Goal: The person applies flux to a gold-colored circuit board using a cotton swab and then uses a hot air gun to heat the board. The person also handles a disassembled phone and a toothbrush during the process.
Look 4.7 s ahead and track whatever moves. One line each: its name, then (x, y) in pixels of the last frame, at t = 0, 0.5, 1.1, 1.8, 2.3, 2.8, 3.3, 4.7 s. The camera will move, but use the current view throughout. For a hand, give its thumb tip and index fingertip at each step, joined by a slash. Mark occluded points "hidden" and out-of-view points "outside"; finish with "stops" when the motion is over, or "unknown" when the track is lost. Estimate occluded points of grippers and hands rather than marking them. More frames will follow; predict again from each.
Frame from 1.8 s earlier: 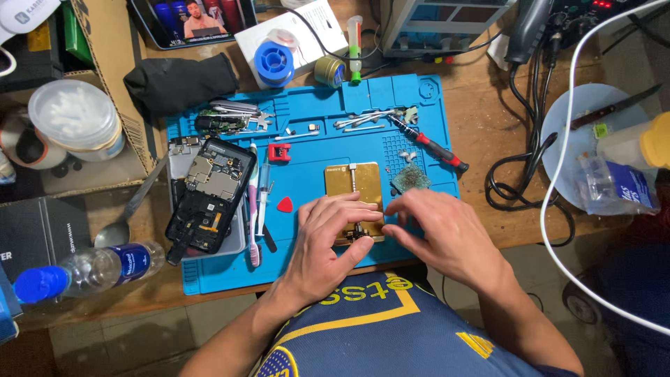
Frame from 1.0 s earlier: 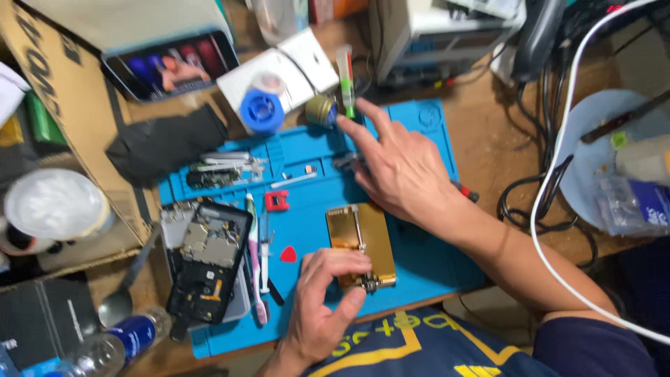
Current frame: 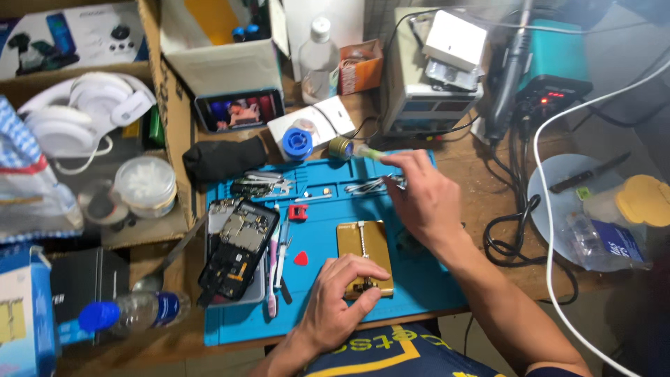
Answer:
translucent flux syringe: (373, 154) (363, 255) (353, 251) (351, 258) (356, 242) (384, 270) (338, 240) (334, 261)
green syringe cap: hidden hidden (382, 241) (382, 242) (405, 214) (389, 221) (392, 202) (392, 202)
left hand: (378, 289)/(387, 280) (378, 260)/(370, 234) (366, 249)/(365, 238) (369, 256)/(361, 241) (358, 255)/(362, 227) (390, 277)/(383, 258) (336, 248)/(341, 228) (344, 256)/(333, 245)
right hand: (385, 179)/(385, 160) (385, 248)/(383, 236) (386, 231)/(388, 245) (390, 238)/(380, 237) (405, 219)/(406, 209) (390, 223)/(397, 221) (354, 275)/(361, 263) (381, 279)/(384, 281)

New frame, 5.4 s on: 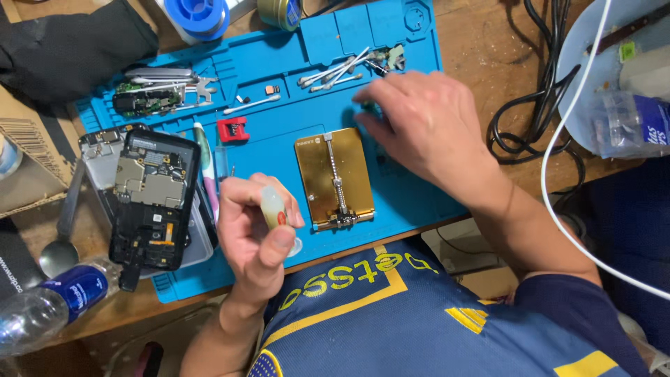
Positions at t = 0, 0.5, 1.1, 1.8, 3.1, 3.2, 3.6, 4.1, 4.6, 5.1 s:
translucent flux syringe: (277, 216) (285, 212) (290, 209) (256, 221) (291, 226) (294, 228) (291, 232) (285, 235) (295, 237) (292, 242)
white cotton swab: hidden hidden (328, 150) (335, 207) (341, 219) (341, 218) (341, 205) (345, 207) (352, 202) (350, 214)
left hand: (292, 230)/(276, 209) (297, 230)/(280, 212) (302, 225)/(284, 207) (300, 206)/(292, 198) (344, 218)/(340, 209) (345, 217)/(341, 208) (343, 220)/(335, 193) (339, 218)/(329, 207) (345, 214)/(341, 201) (342, 228)/(338, 219)
right hand: (363, 116)/(365, 102) (343, 60)/(361, 67) (335, 153)/(335, 143) (338, 216)/(344, 197) (345, 222)/(340, 196) (346, 210)/(337, 197) (348, 196)/(339, 197) (344, 207)/(336, 205) (340, 212)/(336, 204) (341, 219)/(333, 213)

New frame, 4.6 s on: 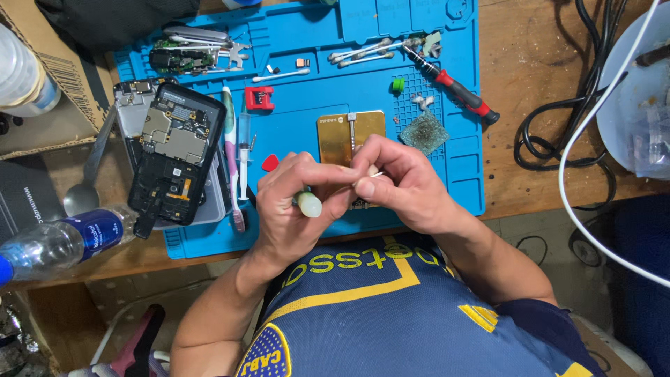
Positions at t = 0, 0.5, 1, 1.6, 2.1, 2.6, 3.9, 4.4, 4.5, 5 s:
translucent flux syringe: (307, 202) (304, 206) (300, 203) (311, 173) (320, 174) (321, 185) (332, 179) (326, 179) (327, 176) (319, 172)
white cotton swab: (367, 176) (365, 187) (367, 183) (376, 175) (391, 159) (370, 163) (369, 166) (367, 169) (367, 173) (364, 163)
left hand: (359, 187)/(358, 172) (355, 199)/(352, 190) (347, 191)/(345, 184) (328, 185)/(311, 159) (307, 182)/(320, 162) (299, 184)/(338, 173) (340, 196)/(328, 164) (333, 191)/(317, 164) (335, 189)/(318, 161) (304, 177)/(322, 157)
right hand: (355, 186)/(352, 179) (355, 192)/(348, 186) (349, 194)/(349, 186) (364, 177)/(361, 172) (374, 162)/(372, 153) (353, 169)/(353, 161) (346, 170)/(345, 166) (351, 169)/(346, 164) (351, 175)/(347, 170) (353, 162)/(350, 155)

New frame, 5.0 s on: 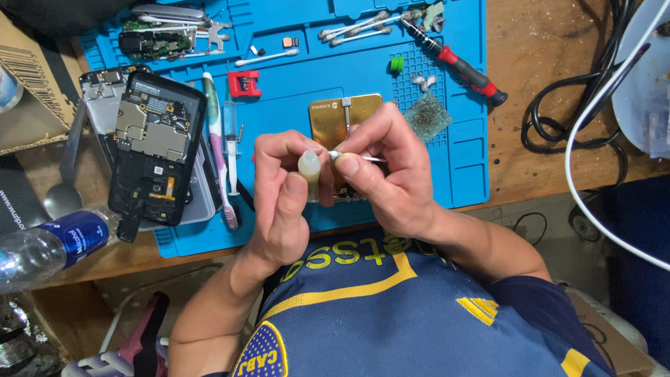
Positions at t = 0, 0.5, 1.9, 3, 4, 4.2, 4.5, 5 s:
translucent flux syringe: (310, 171) (320, 164) (322, 158) (301, 180) stops
white cotton swab: (359, 157) (359, 156) (359, 157) (390, 191) hidden hidden hidden hidden
left hand: (293, 178)/(312, 152) (314, 179)/(318, 151) (334, 173)/(303, 149) (309, 187)/(292, 166) (309, 193)/(296, 167) stops
right hand: (347, 157)/(344, 149) (343, 157)/(343, 148) (349, 155)/(349, 148) (374, 192)/(380, 189) (367, 192)/(371, 202) (363, 190)/(367, 199) (361, 192)/(366, 200) (369, 192)/(370, 200)

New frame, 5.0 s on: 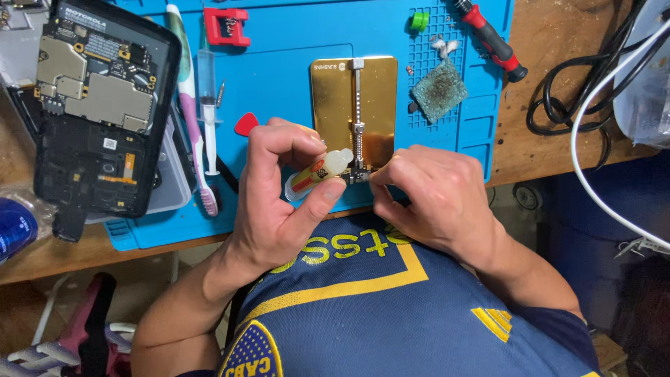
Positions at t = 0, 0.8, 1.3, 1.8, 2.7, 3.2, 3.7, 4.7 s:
translucent flux syringe: (317, 173) (319, 173) (323, 173) (335, 160) (356, 154) (363, 160) (377, 168) (366, 174)
white cotton swab: hidden hidden hidden (431, 154) (445, 142) (438, 143) (434, 165) (432, 166)
left hand: (336, 184)/(312, 149) (339, 183)/(315, 149) (340, 183)/(318, 147) (328, 171)/(322, 146) (370, 175)/(338, 140) (371, 171)/(363, 148) (382, 175)/(375, 157) (380, 181)/(366, 167)
right hand: (382, 178)/(386, 188) (388, 176)/(392, 182) (386, 176)/(389, 186) (411, 156)/(422, 153) (427, 147)/(424, 140) (418, 152)/(421, 141) (413, 169)/(406, 162) (409, 165)/(410, 165)

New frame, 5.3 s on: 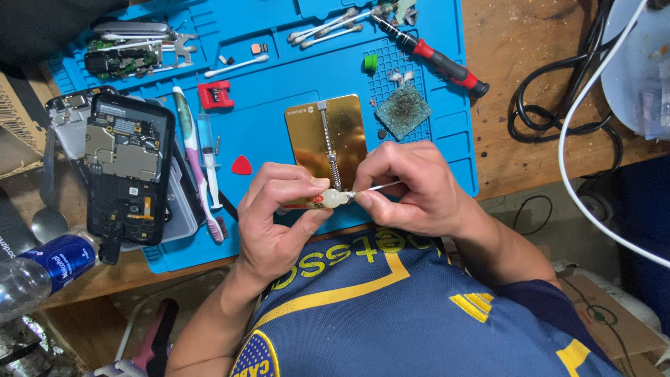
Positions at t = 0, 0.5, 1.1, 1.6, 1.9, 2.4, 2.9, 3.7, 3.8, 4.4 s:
translucent flux syringe: (322, 199) (326, 204) (333, 210) (334, 215) (332, 223) (331, 220) (331, 220) (335, 225) stops
white cotton swab: (375, 188) (376, 191) (385, 196) (391, 200) (393, 205) (390, 207) (390, 204) (395, 209) (396, 210) (376, 218)
left hand: (331, 206)/(321, 185) (329, 211)/(324, 190) (335, 221)/(336, 193) (341, 227)/(345, 199) (340, 238)/(353, 203) (343, 233)/(345, 202) (352, 224)/(343, 200) (356, 230)/(348, 204) (355, 229)/(347, 205) (360, 228)/(347, 213)
right hand: (354, 194)/(355, 190) (357, 199)/(358, 194) (364, 203)/(365, 199) (369, 209)/(370, 205) (371, 213)/(372, 211) (368, 213)/(370, 212) (368, 210)/(370, 208) (374, 215)/(376, 214) (375, 214)/(377, 213) (378, 199)/(397, 213)

